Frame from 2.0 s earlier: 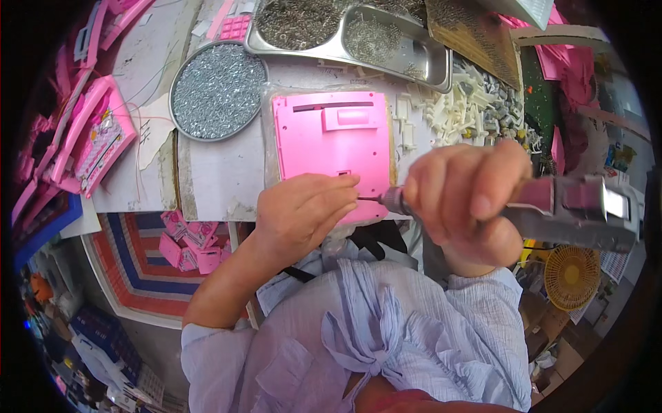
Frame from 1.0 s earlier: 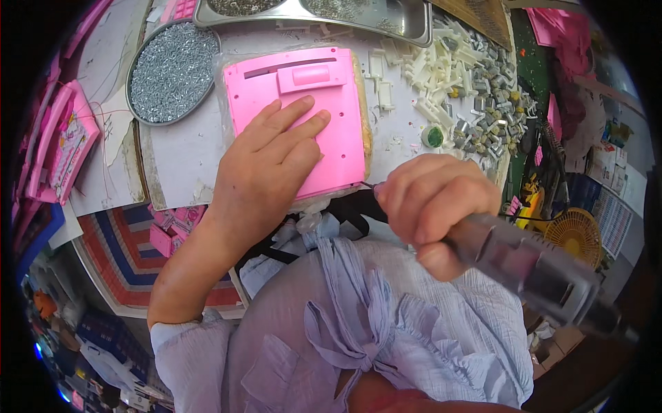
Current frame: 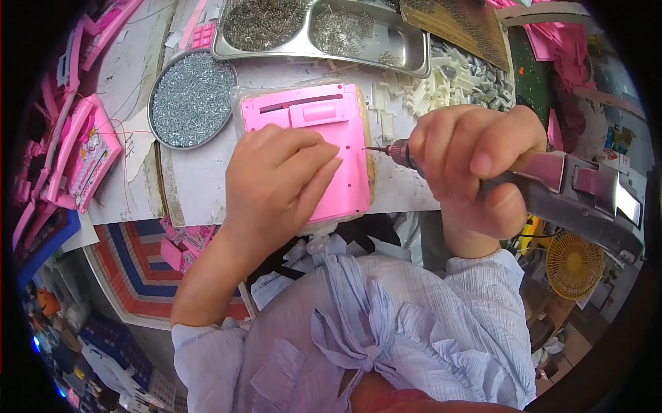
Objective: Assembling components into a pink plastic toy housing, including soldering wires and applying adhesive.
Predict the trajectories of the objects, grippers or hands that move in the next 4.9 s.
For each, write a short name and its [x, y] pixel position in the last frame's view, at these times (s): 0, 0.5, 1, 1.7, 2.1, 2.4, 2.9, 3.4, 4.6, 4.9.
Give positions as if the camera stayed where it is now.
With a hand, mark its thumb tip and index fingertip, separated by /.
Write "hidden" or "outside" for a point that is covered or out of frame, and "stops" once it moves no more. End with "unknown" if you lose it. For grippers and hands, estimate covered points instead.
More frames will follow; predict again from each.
grey electric screwdriver: [538, 191] [552, 203] [555, 216] [554, 240] [541, 275] [534, 279] [507, 240] [485, 241] [439, 11] outside
left hand: [327, 167]/[318, 162] [339, 153]/[341, 144] [356, 196]/[352, 177] [353, 196]/[352, 192] [350, 245]/[353, 236] [350, 242]/[354, 231] [312, 186]/[306, 179] [318, 190]/[315, 184] [320, 187]/[317, 181] [323, 187]/[316, 181]
right hand: [511, 207]/[482, 151] [540, 243]/[521, 188] [548, 277]/[537, 219] [547, 301]/[536, 244] [520, 341]/[518, 304] [511, 347]/[509, 307] [442, 276]/[448, 226] [390, 255]/[413, 231] [325, 47]/[344, 45] [325, 43]/[336, 42]

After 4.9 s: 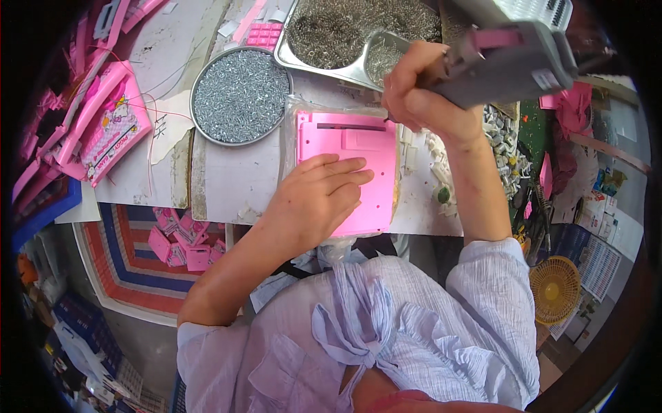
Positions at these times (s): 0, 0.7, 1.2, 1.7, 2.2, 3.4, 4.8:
grey electric screwdriver: [486, 68] [477, 71] [545, 111] [546, 128] [485, 78] [398, 53] [439, 216]
left hand: [353, 206]/[349, 200] [344, 202]/[346, 198] [344, 208]/[343, 205] [338, 219]/[338, 216] [319, 195]/[316, 191] [254, 127]/[246, 118] [302, 177]/[295, 171]
right hand: [412, 97]/[412, 93] [392, 101]/[393, 95] [485, 134]/[472, 110] [539, 166]/[520, 133] [479, 137]/[445, 85] [326, 64]/[325, 62] [420, 266]/[388, 190]

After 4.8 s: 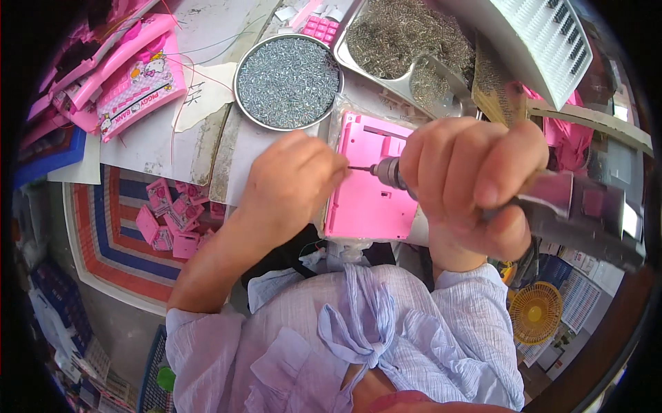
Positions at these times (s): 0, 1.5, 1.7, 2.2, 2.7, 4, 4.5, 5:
grey electric screwdriver: [533, 204] [484, 237] [492, 255] [487, 285] [438, 309] [524, 214] [534, 217] [526, 232]
left hand: [341, 172]/[338, 164] [326, 214]/[318, 210] [333, 221]/[328, 216] [334, 232]/[330, 229] [306, 225]/[318, 182] [383, 181]/[402, 155] stops
right hand: [523, 235]/[494, 186] [368, 272]/[378, 247] [431, 316]/[416, 273] [406, 332]/[413, 304] [334, 298]/[354, 289] [499, 211]/[493, 196] [511, 203]/[506, 194] [489, 228]/[486, 219]

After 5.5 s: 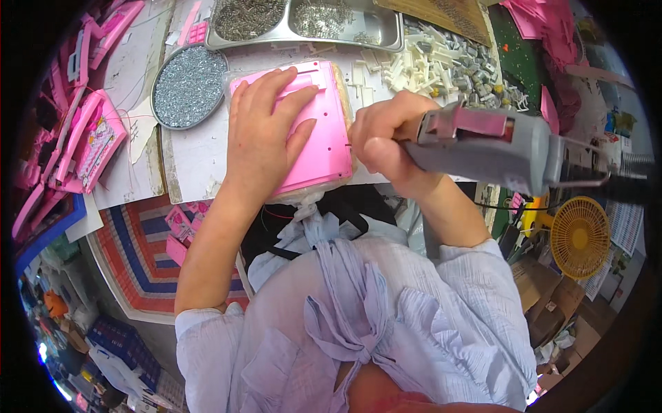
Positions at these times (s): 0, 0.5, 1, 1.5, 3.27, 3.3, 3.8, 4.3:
grey electric screwdriver: [471, 145] [540, 126] [491, 38] [494, 18] outside stops
closed pink toy housing: [294, 129] [209, 208] hidden hidden hidden hidden hidden hidden
left hand: [311, 121]/[313, 89] [182, 211]/[152, 205] [173, 244]/[164, 242] unknown
right hand: [346, 145]/[368, 139] [591, 171]/[578, 141] [455, 35]/[431, 1] [449, 47]/outside [332, 123]/[355, 130] [331, 123]/[355, 130] [327, 121]/[349, 111] [348, 118]/[338, 79]

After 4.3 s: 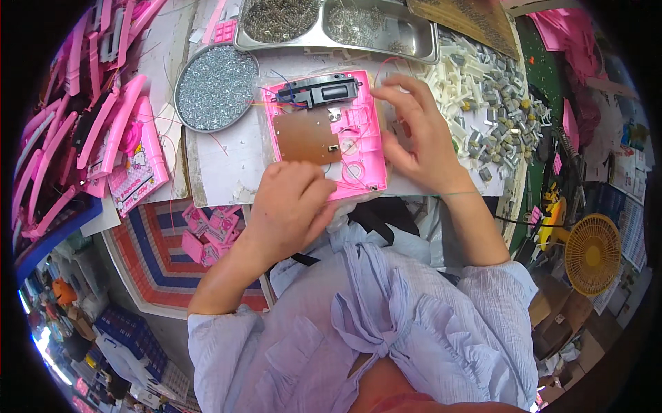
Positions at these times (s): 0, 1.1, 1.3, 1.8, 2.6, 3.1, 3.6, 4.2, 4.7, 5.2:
left hand: [329, 209]/[331, 187] [366, 225]/[387, 207] [374, 218]/[387, 200] [352, 223]/[362, 209] [302, 239]/[301, 224] [301, 211]/[300, 176] [304, 222]/[311, 190] [305, 221]/[310, 188] [297, 213]/[310, 194] [296, 214]/[305, 199]
right hand: [384, 132]/[378, 92] [410, 151]/[384, 141] [452, 137]/[418, 129] [392, 245]/[372, 227] [309, 209]/[307, 195] [323, 218]/[317, 198] unknown

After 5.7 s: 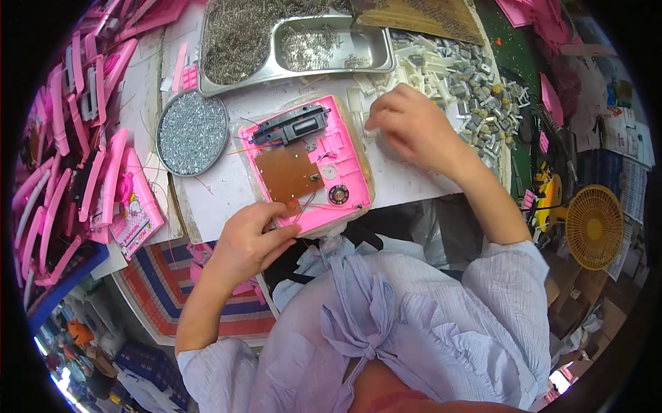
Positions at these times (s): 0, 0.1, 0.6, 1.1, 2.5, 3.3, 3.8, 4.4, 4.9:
white plastic latch: hidden hidden hidden [434, 127] [409, 182] [341, 168] stops
left hand: [289, 240]/[295, 227] [286, 234]/[295, 217] [333, 44]/[332, 42] [343, 78]/[345, 72] [340, 162]/[334, 156] [310, 162]/[305, 162] [298, 175]/[298, 162] [414, 150]/[422, 139] [374, 10]/[379, 4]
right hand: [389, 135]/[373, 126] [387, 138]/[371, 131] [387, 151]/[372, 139] [431, 143]/[436, 116] [412, 188]/[410, 172] [354, 174]/[351, 161] [432, 122]/[434, 117] [438, 147]/[421, 130] [446, 161]/[429, 132]

